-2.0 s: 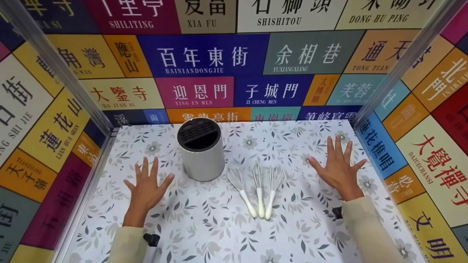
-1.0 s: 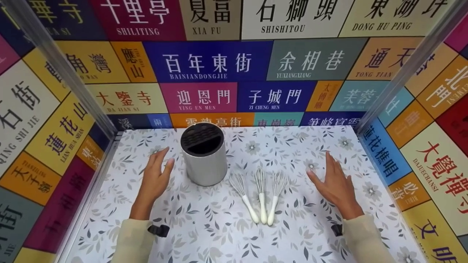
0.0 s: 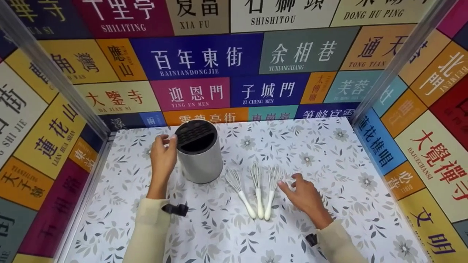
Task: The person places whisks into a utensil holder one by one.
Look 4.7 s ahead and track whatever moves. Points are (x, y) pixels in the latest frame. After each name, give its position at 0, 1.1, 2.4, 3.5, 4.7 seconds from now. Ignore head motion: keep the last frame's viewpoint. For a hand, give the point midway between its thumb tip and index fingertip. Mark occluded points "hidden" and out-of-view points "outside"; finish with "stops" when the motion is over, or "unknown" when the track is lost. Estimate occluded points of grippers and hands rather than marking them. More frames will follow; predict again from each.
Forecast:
white whisk: (271, 193) (271, 193) (274, 192) (271, 180) (265, 160)
right hand: (290, 175) (276, 189) (280, 189) (276, 176) (268, 157)

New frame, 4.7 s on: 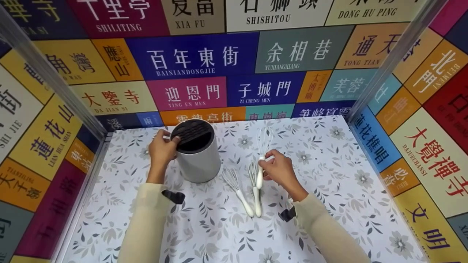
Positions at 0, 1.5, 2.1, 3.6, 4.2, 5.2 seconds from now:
white whisk: (262, 159) (249, 137) (244, 130) (219, 113) (214, 107) (208, 116)
right hand: (265, 156) (253, 138) (247, 132) (222, 116) (216, 110) (212, 118)

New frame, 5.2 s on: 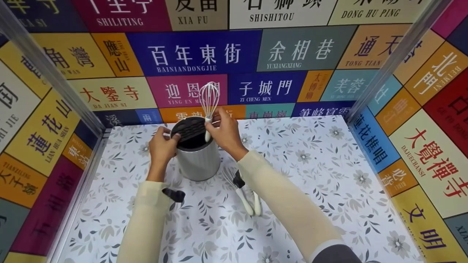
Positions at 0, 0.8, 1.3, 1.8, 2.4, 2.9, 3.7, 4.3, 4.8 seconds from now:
white whisk: (209, 113) (208, 119) (209, 123) (209, 124) (208, 126) (207, 127) (206, 129) stops
right hand: (213, 116) (212, 122) (213, 124) (214, 127) (215, 129) (214, 129) (212, 131) stops

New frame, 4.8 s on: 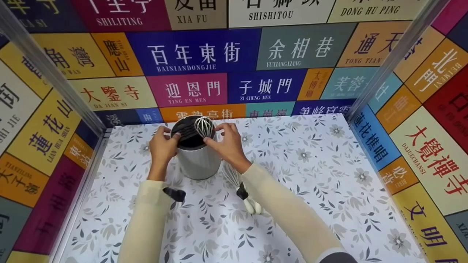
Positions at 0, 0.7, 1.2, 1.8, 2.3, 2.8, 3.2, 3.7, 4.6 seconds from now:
white whisk: (205, 129) (192, 138) stops
white whisk: (257, 206) (257, 206) (257, 206) (257, 206) (257, 206) (257, 206) (257, 206) (257, 206) (263, 187)
right hand: (215, 132) (247, 127) (259, 136) (266, 148) (266, 159) (264, 169) (263, 175) (261, 178) (260, 180)

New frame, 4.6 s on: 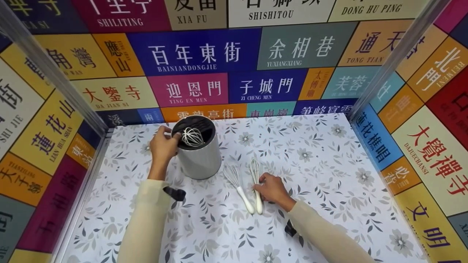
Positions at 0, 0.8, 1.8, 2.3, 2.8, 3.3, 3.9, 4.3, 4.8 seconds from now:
white whisk: (257, 186) (257, 184) (252, 175) (250, 166) (246, 159) (244, 153) (240, 147) (236, 143) (235, 135)
right hand: (261, 180) (261, 178) (258, 168) (255, 159) (252, 152) (249, 147) (244, 142) (241, 138) (240, 132)

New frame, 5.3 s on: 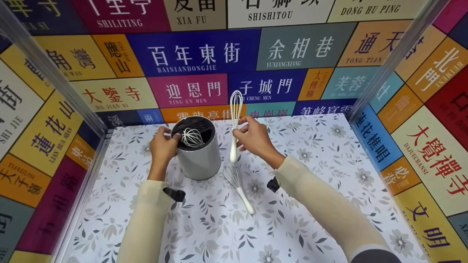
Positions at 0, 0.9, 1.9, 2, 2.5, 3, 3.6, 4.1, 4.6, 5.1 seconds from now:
white whisk: (235, 128) (225, 108) (213, 97) (212, 98) (211, 100) (211, 105) (209, 112) (210, 117) (208, 121) (207, 122)
right hand: (239, 124) (229, 107) (218, 97) (217, 97) (216, 99) (216, 104) (213, 110) (214, 115) (212, 119) (211, 119)

